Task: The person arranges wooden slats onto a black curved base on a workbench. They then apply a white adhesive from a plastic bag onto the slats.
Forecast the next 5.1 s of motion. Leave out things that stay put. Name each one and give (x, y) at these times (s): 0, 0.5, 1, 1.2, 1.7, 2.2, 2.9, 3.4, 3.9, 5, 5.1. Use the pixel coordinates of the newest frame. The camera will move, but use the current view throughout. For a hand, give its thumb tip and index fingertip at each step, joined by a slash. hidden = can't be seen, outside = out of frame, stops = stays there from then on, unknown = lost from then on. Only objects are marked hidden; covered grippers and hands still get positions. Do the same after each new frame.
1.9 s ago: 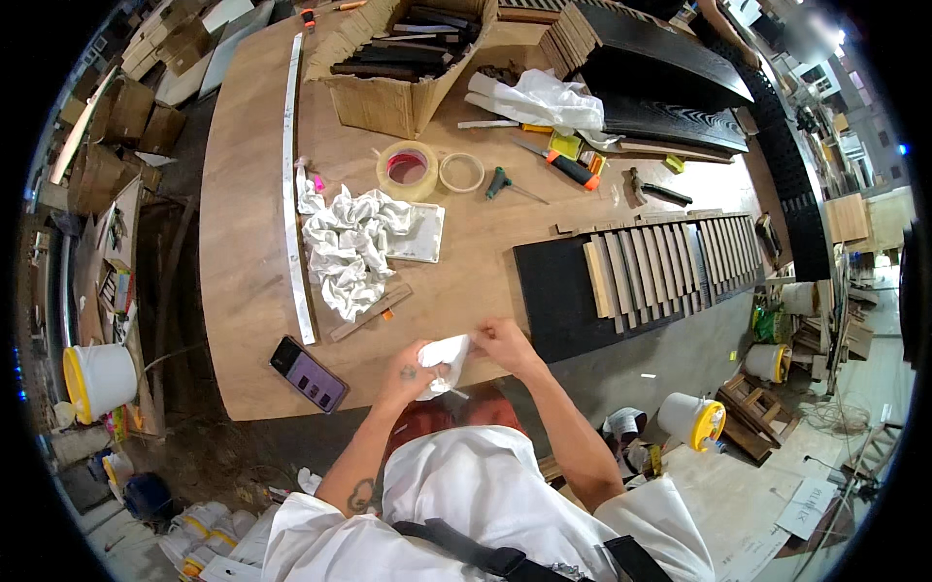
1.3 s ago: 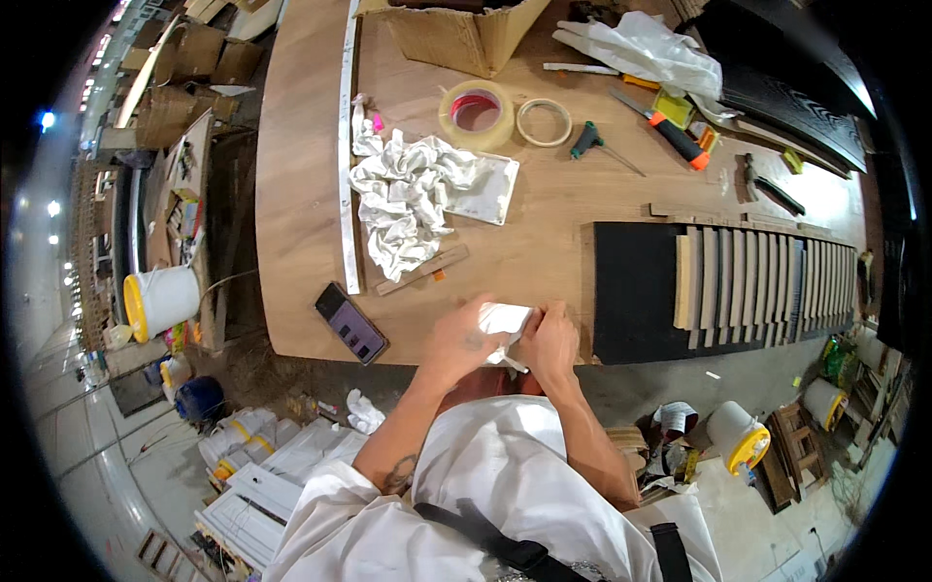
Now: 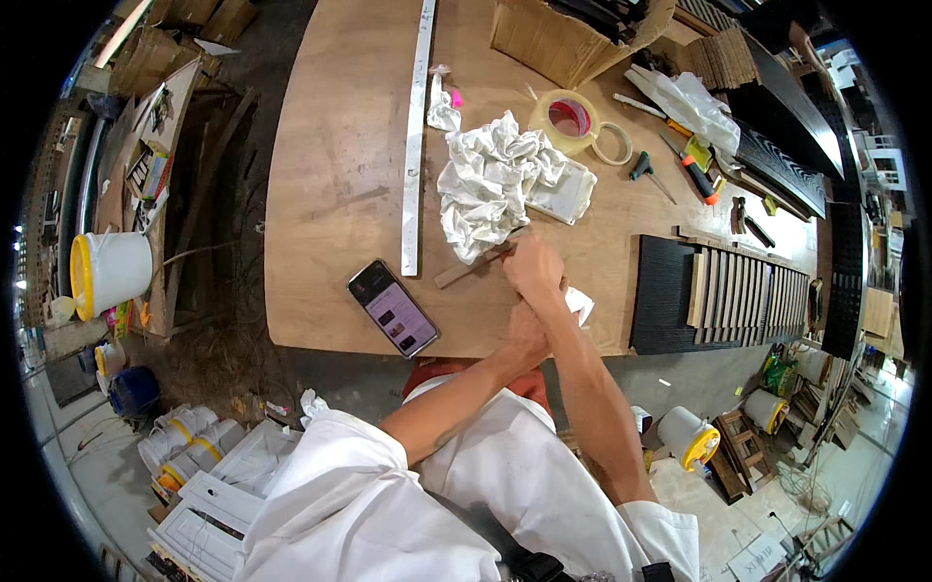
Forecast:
white plastic bag of glue: (577, 307) (562, 328) (569, 314) (573, 311) (568, 310) (566, 313) (564, 312) stops
small orange razor blade: hidden (566, 282) (608, 319) (618, 328) hidden hidden hidden (609, 339) (602, 325) stops
left hand: (579, 319)/(563, 280) (564, 327)/(573, 297) (572, 322)/(572, 287) (580, 337)/(586, 297) (556, 333)/(584, 307) (555, 337)/(584, 310) (562, 340)/(586, 306) (559, 336)/(584, 309) (557, 337)/(584, 307) stops
right hand: (507, 256)/(518, 256) (571, 287)/(575, 284) (621, 336)/(628, 332) (614, 333)/(622, 329) (600, 339)/(606, 336) (589, 348)/(594, 346) (589, 348)/(597, 345) (604, 350)/(612, 338) (603, 334)/(608, 325) stops

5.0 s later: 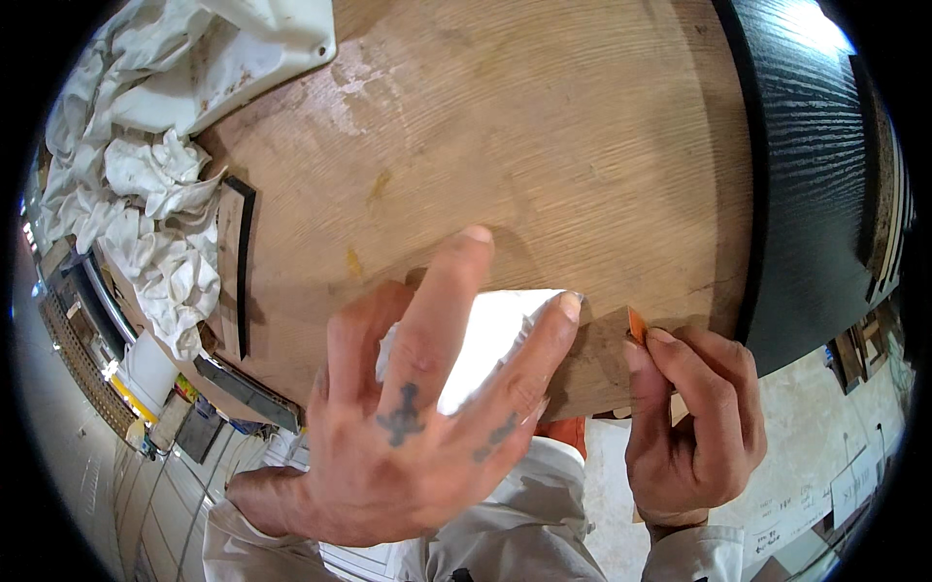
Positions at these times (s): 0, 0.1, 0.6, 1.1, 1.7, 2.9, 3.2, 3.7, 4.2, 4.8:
small orange razor blade: (636, 324) (635, 329) (582, 319) (582, 312) (636, 405) (635, 326) (619, 336) (583, 318) stops
left hand: (492, 400)/(559, 309) (485, 404)/(555, 311) (480, 398)/(541, 313) (482, 402)/(538, 320) (528, 412)/(540, 315) (479, 406)/(558, 322) (479, 412)/(551, 317) (474, 400)/(537, 322) (483, 386)/(536, 323) (482, 392)/(540, 323)
right hand: (637, 357)/(657, 342) (632, 357)/(653, 342) (587, 364)/(599, 337) (586, 362)/(598, 328) (599, 419)/(626, 435) (625, 359)/(654, 332) (616, 370)/(634, 350) (584, 365)/(595, 332) stops

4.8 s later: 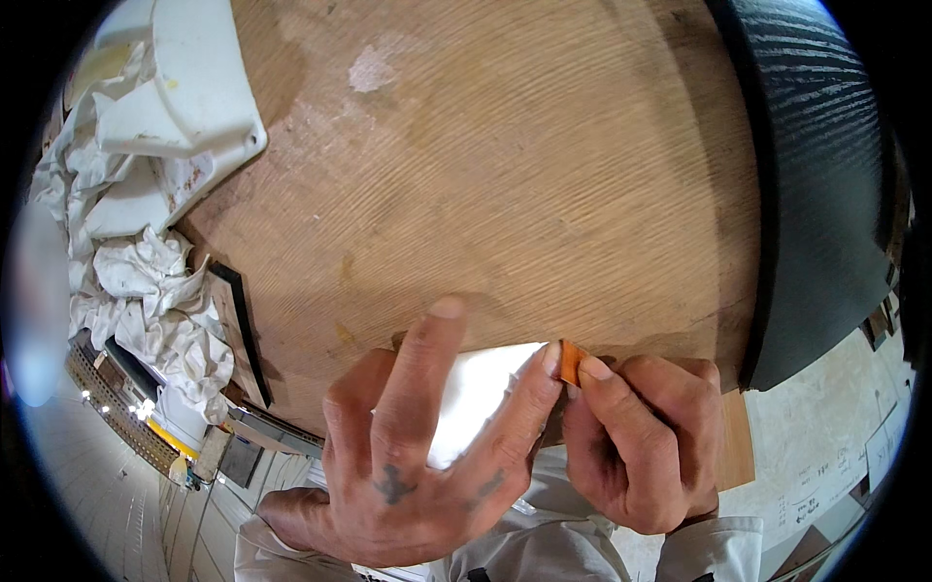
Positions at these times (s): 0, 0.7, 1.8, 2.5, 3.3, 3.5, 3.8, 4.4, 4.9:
white plastic bag of glue: (469, 400) (471, 399) (491, 403) (492, 401) (466, 421) outside hidden hidden hidden
small orange razor blade: (571, 362) (562, 358) (618, 360) (621, 362) (628, 301) stops
left hand: (490, 426)/(534, 365) (521, 419)/(531, 356) (487, 425)/(544, 359) (494, 435)/(560, 366) (467, 455)/(419, 373) outside/(405, 539) unknown
right hand: (591, 388)/(590, 369) (586, 376)/(588, 378) (618, 379)/(639, 361) (634, 379)/(641, 371) (628, 386)/(675, 347) outside/(619, 501) unknown

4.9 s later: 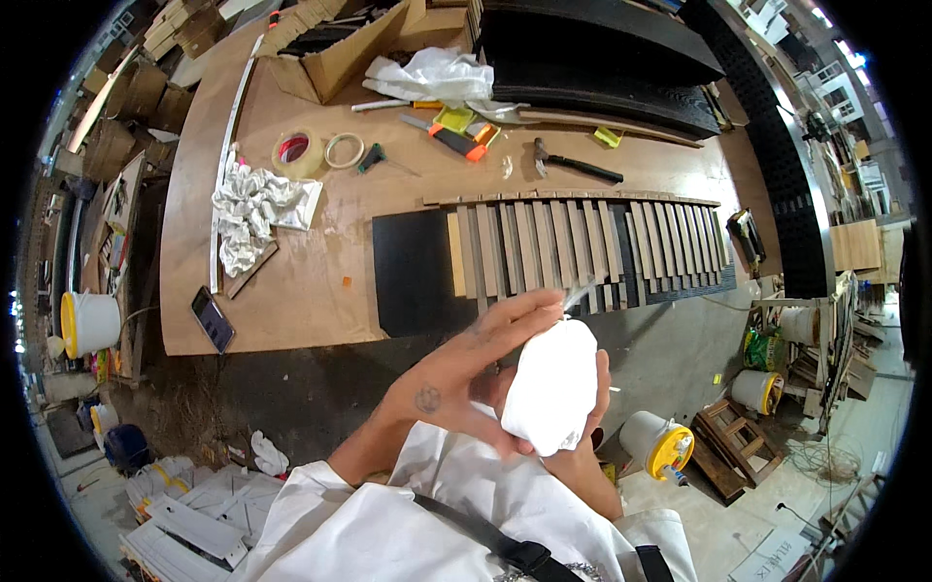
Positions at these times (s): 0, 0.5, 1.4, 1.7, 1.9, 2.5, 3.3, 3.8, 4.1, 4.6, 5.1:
white plastic bag of glue: (553, 386) (513, 354) (507, 237) (502, 231) (501, 229) (501, 232) (505, 277) (511, 314) (515, 308) (517, 228) (522, 243)
left hand: (515, 456)/(556, 317) (508, 348)/(507, 324) (424, 163)/(425, 165) (427, 163)/(428, 166) (428, 163)/(429, 165) (429, 161)/(429, 168) (428, 158)/(430, 169) (428, 158)/(427, 173) (429, 157)/(428, 171) (431, 163)/(431, 163) (436, 164)/(434, 163)
right hand: (610, 354)/(542, 326) (604, 352)/(522, 296) (497, 249)/(518, 231) (490, 248)/(506, 226) (490, 246)/(505, 226) (489, 248)/(507, 229) (487, 290)/(516, 278) (494, 327)/(522, 314) (506, 316)/(529, 303) (508, 239)/(529, 225) (514, 247)/(538, 237)

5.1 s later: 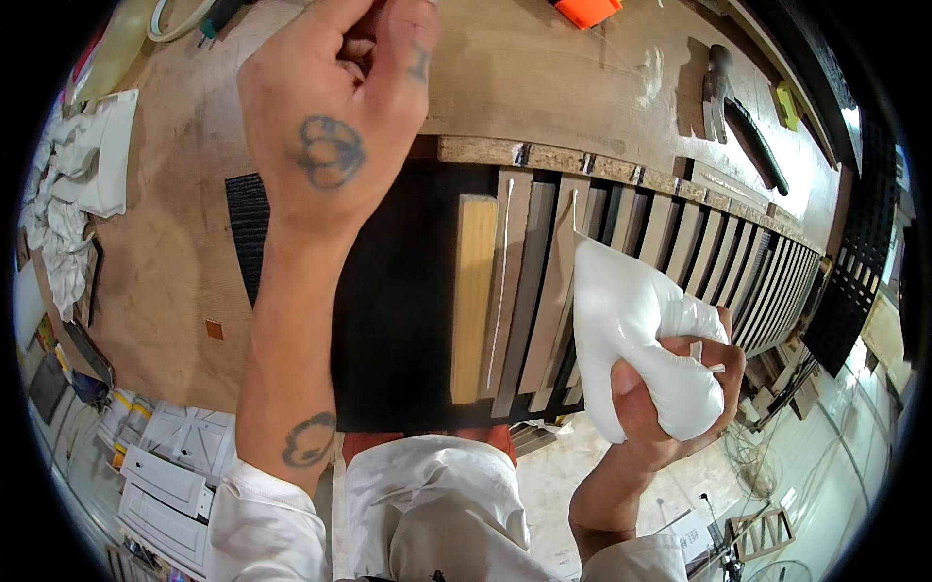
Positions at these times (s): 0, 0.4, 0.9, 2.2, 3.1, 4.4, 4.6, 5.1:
white plastic bag of glue: (641, 338) (618, 403) (590, 446) (670, 339) (617, 440) (697, 354) (683, 381) (647, 434)
left hand: (438, 2)/outside outside/(385, 23) outside/(412, 35) (424, 11)/(422, 2) outside/(423, 18) (412, 10)/(404, 4) (399, 13)/(392, 2) (380, 21)/(381, 6)
right hand: (626, 359)/(676, 329) (573, 426)/(641, 410) (554, 474)/(610, 450) (672, 361)/(697, 341) (589, 458)/(635, 442) (697, 367)/(732, 354) (673, 395)/(707, 389) (632, 457)/(667, 436)

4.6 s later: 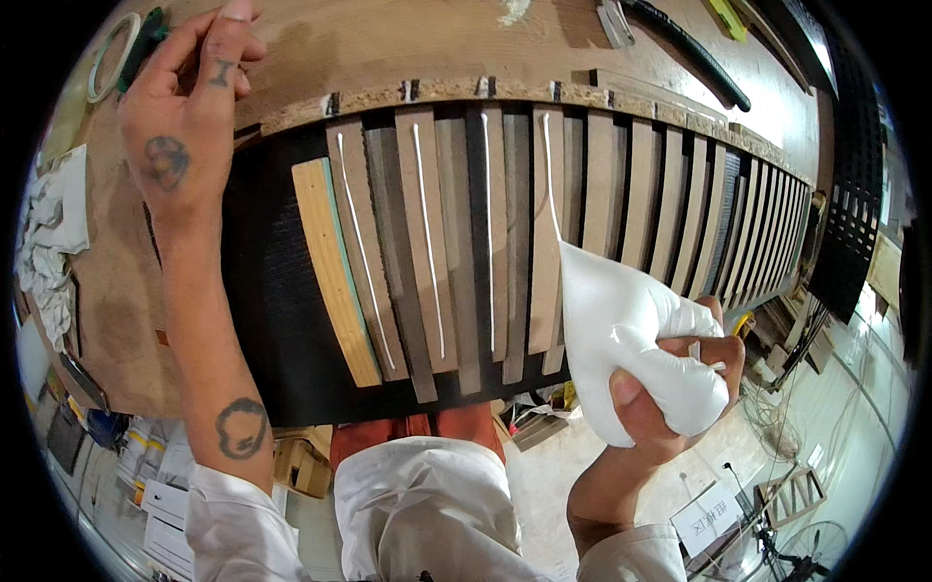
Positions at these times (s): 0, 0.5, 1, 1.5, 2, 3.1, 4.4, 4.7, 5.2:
white plastic bag of glue: (635, 342) (610, 413) (642, 397) (682, 232) (672, 299) (661, 388) (683, 332) (667, 369) (670, 391)
left hand: (239, 26)/(248, 17) (232, 38)/(242, 23) (227, 33)/(230, 22) (238, 21)/(245, 18) (238, 30)/(245, 18) (240, 35)/(235, 29) (246, 34)/(240, 35) (238, 39)/(231, 33) (243, 33)/(231, 25)
right hand: (618, 360)/(675, 349) (589, 444)/(640, 414) (638, 423)/(685, 372) (656, 253)/(716, 221) (636, 334)/(738, 286) (668, 408)/(691, 371) (667, 354)/(723, 319) (658, 392)/(692, 361) (677, 417)/(694, 385)

